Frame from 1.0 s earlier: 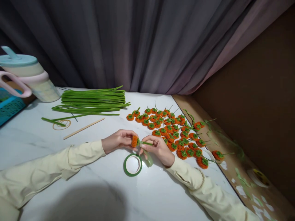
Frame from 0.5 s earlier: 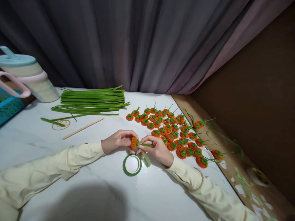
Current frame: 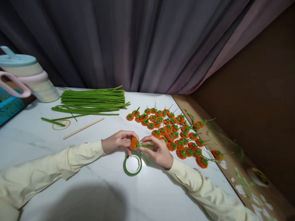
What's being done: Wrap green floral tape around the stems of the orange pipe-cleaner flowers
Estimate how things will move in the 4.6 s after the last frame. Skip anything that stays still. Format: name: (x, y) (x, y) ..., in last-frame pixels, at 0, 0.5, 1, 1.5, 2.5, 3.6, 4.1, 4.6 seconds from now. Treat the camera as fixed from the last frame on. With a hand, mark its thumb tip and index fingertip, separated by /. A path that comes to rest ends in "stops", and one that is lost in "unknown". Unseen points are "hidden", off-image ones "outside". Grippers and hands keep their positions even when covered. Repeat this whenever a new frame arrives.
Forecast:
left hand: (134, 145)/(139, 142) (136, 143)/(138, 141) (136, 143)/(139, 142) (136, 145)/(138, 142) (135, 144)/(138, 142) (137, 139)/(138, 137) stops
right hand: (140, 149)/(141, 143) (143, 144)/(142, 144) (144, 145)/(142, 145) (145, 148)/(139, 148) (145, 151)/(138, 146) (142, 142)/(141, 141) (140, 146)/(142, 141) (142, 144)/(142, 141)

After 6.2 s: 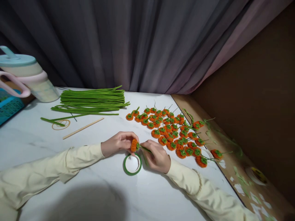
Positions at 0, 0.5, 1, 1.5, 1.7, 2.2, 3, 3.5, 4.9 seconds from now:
orange pipe-cleaner flower with green stem: (135, 145) (135, 146) (136, 142) (135, 148) (136, 150) (136, 152) (136, 152) (136, 151) (131, 163)
left hand: (135, 147)/(137, 143) (134, 148)/(138, 143) (134, 142)/(138, 144) (136, 152)/(138, 148) (136, 150)/(140, 149) (133, 152)/(140, 149) (133, 151)/(140, 150) (134, 149)/(140, 150) (135, 164)/(135, 163)
right hand: (144, 150)/(139, 148) (145, 151)/(138, 148) (142, 147)/(143, 150) (141, 149)/(145, 150) (142, 150)/(146, 150) (142, 151)/(144, 150) (143, 149)/(142, 149) (141, 150)/(141, 149) (145, 151)/(139, 148)

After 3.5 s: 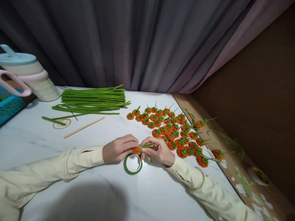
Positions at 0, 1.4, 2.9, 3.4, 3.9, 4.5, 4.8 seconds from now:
orange pipe-cleaner flower with green stem: (137, 150) (132, 163) hidden hidden (117, 141) stops
roll of green floral tape: (133, 163) (134, 168) hidden (139, 159) stops
left hand: (135, 148)/(141, 150) (136, 163)/(136, 162) unknown

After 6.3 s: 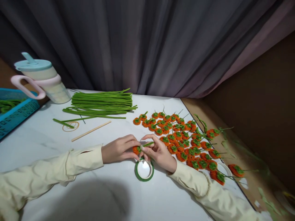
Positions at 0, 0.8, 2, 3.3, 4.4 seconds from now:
left hand: (139, 159)/(141, 147) (136, 150)/(141, 143) (136, 154)/(142, 151) (139, 149)/(138, 151) (139, 148)/(137, 152)
right hand: (142, 148)/(142, 141) (143, 147)/(143, 148) (143, 148)/(143, 151) (147, 156)/(142, 154) (147, 159)/(140, 154)

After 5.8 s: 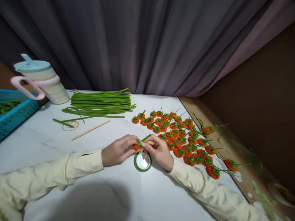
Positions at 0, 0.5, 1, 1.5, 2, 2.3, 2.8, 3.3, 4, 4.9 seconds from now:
orange pipe-cleaner flower with green stem: (137, 145) (138, 146) (138, 149) (136, 148) (135, 150) (136, 151) (136, 152) (136, 151) (135, 146) (136, 147)
left hand: (135, 150)/(140, 144) (135, 150)/(142, 143) (135, 151)/(143, 148) (138, 150)/(138, 150) (138, 144)/(138, 148) (139, 145)/(137, 150) (136, 152)/(140, 154) (136, 151)/(141, 152) (139, 148)/(137, 148) (139, 146)/(138, 147)
right hand: (142, 144)/(145, 145) (143, 144)/(144, 145) (143, 146)/(144, 145) (141, 148)/(142, 149) (147, 151)/(142, 149) (145, 152)/(141, 151) (141, 153)/(141, 153) (142, 151)/(142, 151) stops

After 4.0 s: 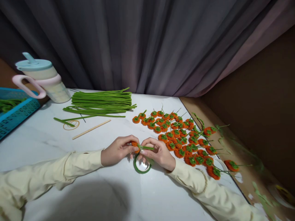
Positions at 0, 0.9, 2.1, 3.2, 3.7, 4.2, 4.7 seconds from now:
orange pipe-cleaner flower with green stem: (136, 146) (136, 147) (137, 145) (133, 152) (132, 156) (133, 154) (133, 151)
roll of green floral tape: (142, 163) (142, 163) (141, 168) stops
left hand: (139, 147)/(138, 147) (140, 146)/(138, 147) (141, 149)/(143, 139) (139, 153)/(136, 154) (139, 152)/(136, 156) (139, 151)/(135, 153) (138, 154)/(134, 156)
right hand: (142, 152)/(142, 148) (141, 150)/(142, 150) (142, 150)/(141, 152) (140, 155)/(139, 157) (140, 158)/(137, 159) (141, 155)/(139, 156) (139, 153)/(138, 155)

